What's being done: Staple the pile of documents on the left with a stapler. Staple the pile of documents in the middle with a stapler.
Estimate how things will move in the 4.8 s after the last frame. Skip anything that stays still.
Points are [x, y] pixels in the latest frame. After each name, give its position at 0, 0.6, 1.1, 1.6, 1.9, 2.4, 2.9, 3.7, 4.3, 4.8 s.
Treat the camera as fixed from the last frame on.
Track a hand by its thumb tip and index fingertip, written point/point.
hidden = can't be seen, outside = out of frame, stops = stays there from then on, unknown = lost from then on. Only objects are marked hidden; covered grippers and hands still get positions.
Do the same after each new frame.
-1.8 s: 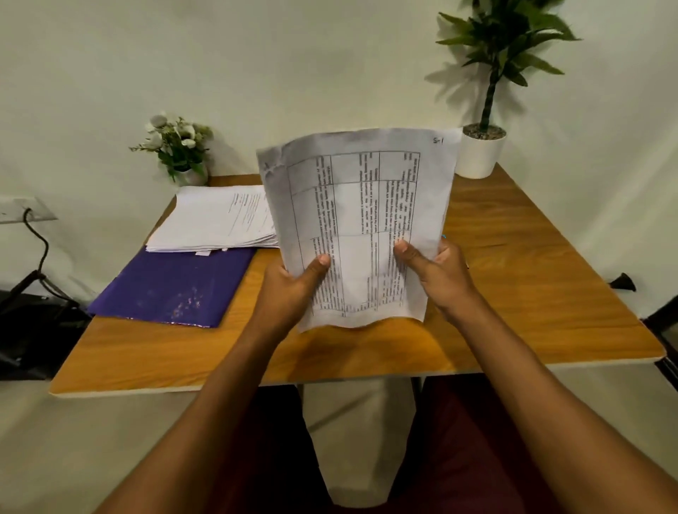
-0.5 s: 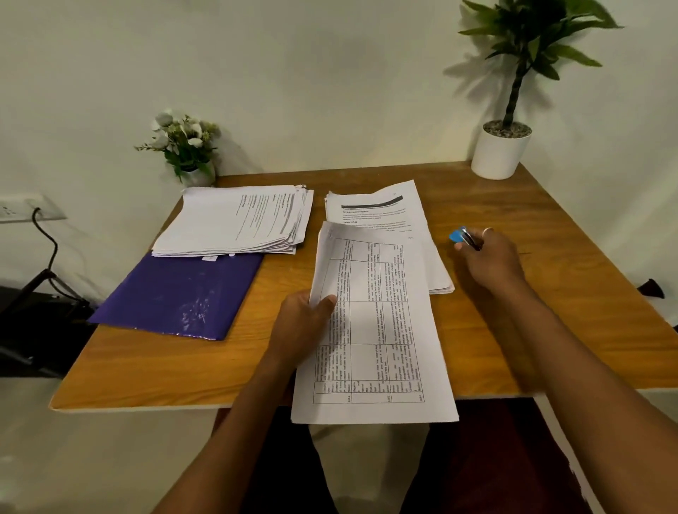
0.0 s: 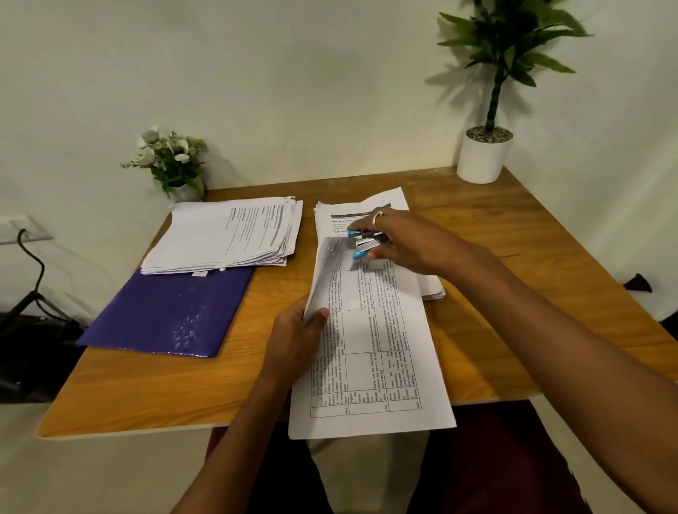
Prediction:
paper stack with printed tables: [368, 326] [371, 328] [370, 328] [368, 336] [367, 335] [368, 333] [366, 324] [370, 246] stops
blue and silver stapler: [369, 243] [364, 242] [362, 245] [364, 252] [353, 254] [407, 229] [461, 267] stops
left hand: [325, 308]/[327, 305] [327, 308]/[331, 306] [328, 309]/[333, 300] [331, 307]/[338, 313] [330, 308]/[337, 312] [328, 307]/[328, 307] [321, 308]/[313, 290] [330, 227]/[320, 213] [283, 262]/[265, 235] [253, 236]/[250, 227]
right hand: [367, 253]/[349, 221] [365, 252]/[347, 216] [359, 252]/[333, 236] [363, 261]/[348, 249] [350, 256]/[348, 250] [403, 238]/[397, 214] [459, 271]/[472, 252] [462, 276]/[466, 260] stops

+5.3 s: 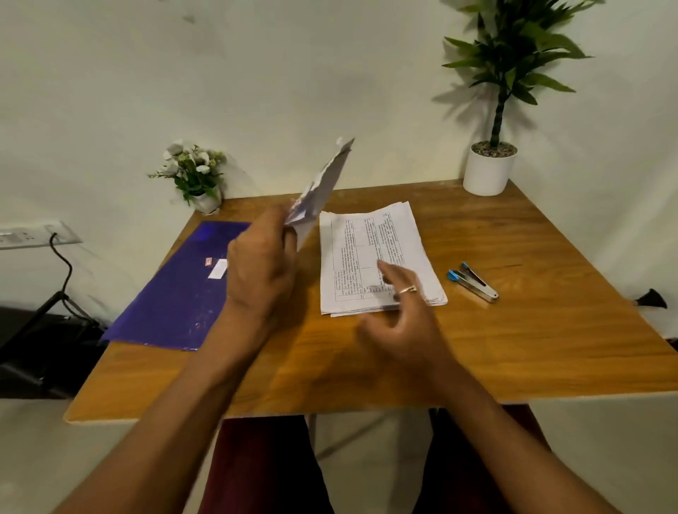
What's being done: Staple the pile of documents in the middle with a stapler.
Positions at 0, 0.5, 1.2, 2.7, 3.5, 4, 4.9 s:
paper stack with gray header: [312, 201] [332, 261] [352, 261] [358, 275] [362, 284] [364, 283] [360, 292]
left hand: [285, 227]/[285, 210] [351, 268]/[332, 234] [328, 281]/[323, 263] [273, 275]/[275, 260] [285, 264]/[284, 254] [292, 267]/[297, 257] [300, 308]/[300, 303]
right hand: [360, 315]/[375, 262] [373, 279]/[372, 271] [386, 275]/[393, 262] [428, 278]/[433, 248] [435, 277]/[435, 251] [436, 270]/[431, 248] [416, 307]/[427, 285]

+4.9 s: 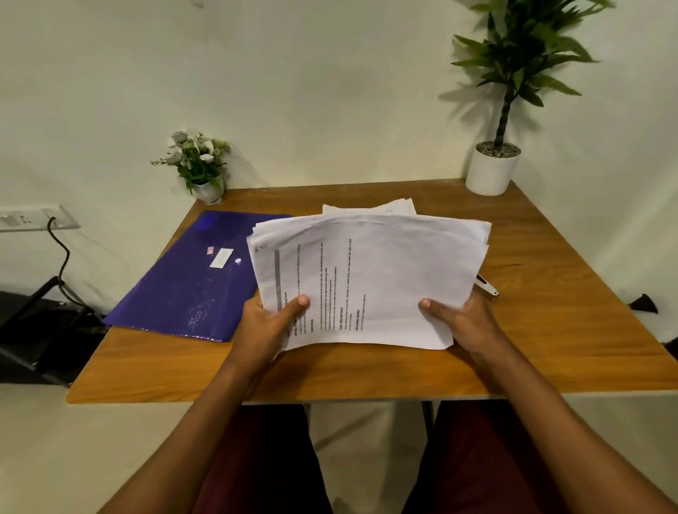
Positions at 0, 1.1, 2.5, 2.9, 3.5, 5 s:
paper stack with gray header: [368, 282] [377, 265] [368, 244] [337, 236] [368, 276] [367, 247]
left hand: [305, 298]/[304, 293] [311, 280]/[306, 255] [341, 301]/[339, 288] [365, 302]/[344, 288] [302, 265]/[301, 251] [337, 298]/[322, 289]
right hand: [420, 301]/[430, 279] [421, 260]/[416, 257] [402, 296]/[406, 286] [382, 291]/[397, 265] [431, 275]/[437, 257] [398, 287]/[411, 264]

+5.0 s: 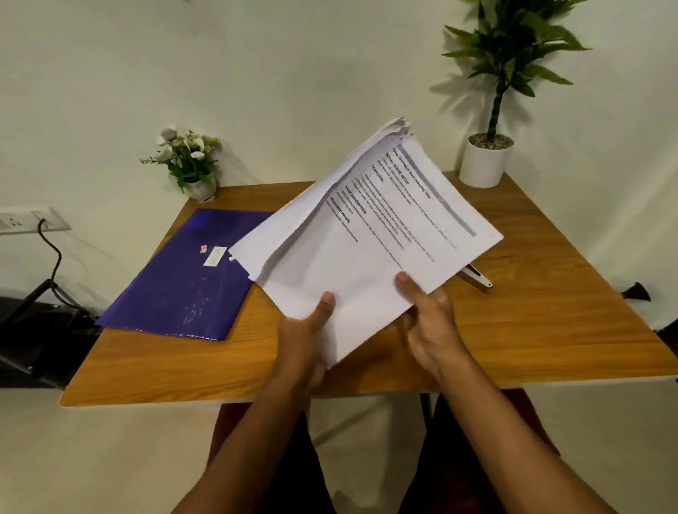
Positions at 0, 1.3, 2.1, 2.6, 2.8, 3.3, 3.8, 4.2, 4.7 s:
paper stack with gray header: [360, 242] [381, 239] [375, 248] [373, 248] [373, 289] [360, 331] [366, 337] stops
blue and silver stapler: [476, 276] [476, 276] [476, 276] [476, 276] [476, 276] [476, 276] [452, 246] [356, 251] [344, 254]
left hand: [331, 294]/[316, 285] [313, 238]/[314, 233] [317, 273]/[316, 260] [323, 270]/[310, 255] [326, 271]/[330, 273] [317, 281]/[314, 283] [317, 284]/[319, 293] [319, 285]/[324, 285] [320, 287]/[324, 281]
right hand: [392, 281]/[404, 258] [409, 248]/[414, 236] [401, 276]/[415, 261] [406, 273]/[406, 268] [408, 300]/[400, 277] [436, 273]/[442, 278] [450, 254]/[460, 246] [356, 271]/[347, 240] [348, 271]/[330, 248]

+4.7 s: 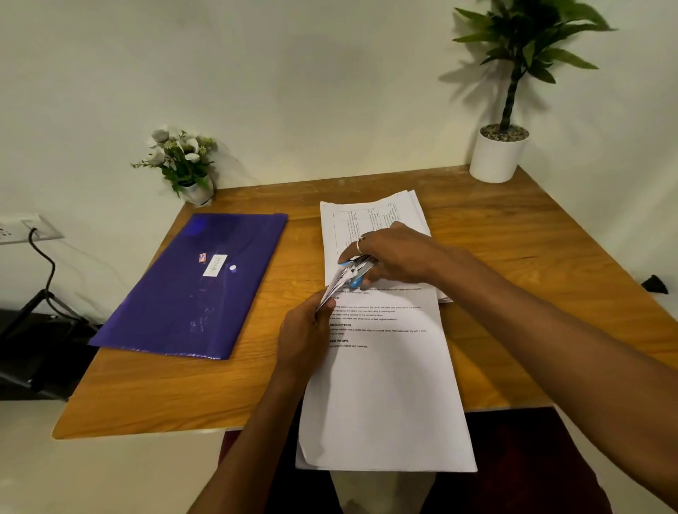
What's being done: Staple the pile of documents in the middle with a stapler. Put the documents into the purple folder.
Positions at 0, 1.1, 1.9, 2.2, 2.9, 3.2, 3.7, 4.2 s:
paper stack with gray header: [383, 356] [385, 355] [382, 255] stops
blue and silver stapler: [361, 271] [450, 250] [489, 258] [496, 268] stops
purple plastic folder: [197, 281] [197, 281] [197, 281] [197, 281] [195, 279] [199, 295] [211, 338] [214, 337]
left hand: [329, 298]/[333, 290] [331, 303]/[328, 290] [333, 229]/[332, 228] [337, 221]/[327, 211] [257, 281]/[226, 282] [256, 284]/[239, 298] [288, 322]/[286, 324] [300, 329]/[278, 332]
right hand: [359, 281]/[339, 256] [441, 258]/[451, 238] [471, 272]/[461, 269] [461, 272]/[454, 273] [451, 279]/[455, 279] [452, 280]/[452, 278] [275, 315]/[277, 289] [321, 312]/[330, 275]

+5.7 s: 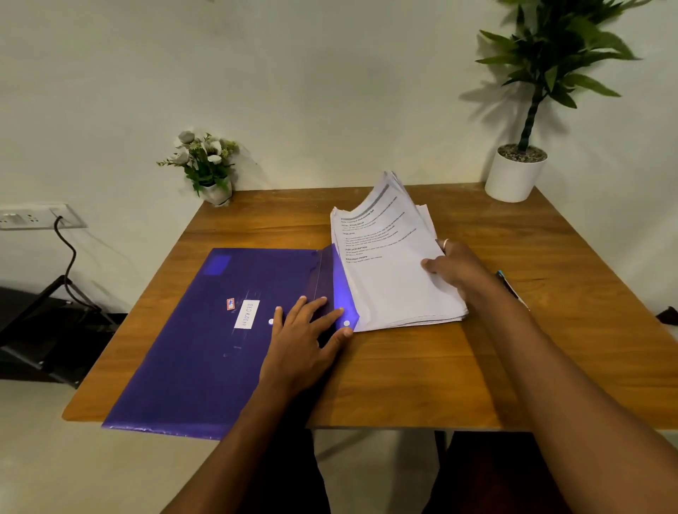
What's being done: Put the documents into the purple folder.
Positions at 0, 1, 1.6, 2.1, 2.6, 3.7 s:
paper stack with gray header: [394, 260] [381, 330] [381, 342] [403, 345] [371, 337] [334, 326]
purple plastic folder: [228, 334] [224, 336] [220, 336] [217, 337] [206, 335] [232, 340]
left hand: [348, 329]/[341, 307] [333, 334]/[331, 301] unknown
right hand: [424, 259]/[428, 246] [413, 306]/[415, 299] [398, 318]/[390, 297] [421, 312]/[409, 293] [377, 296]/[381, 291] [364, 289]/[360, 251]

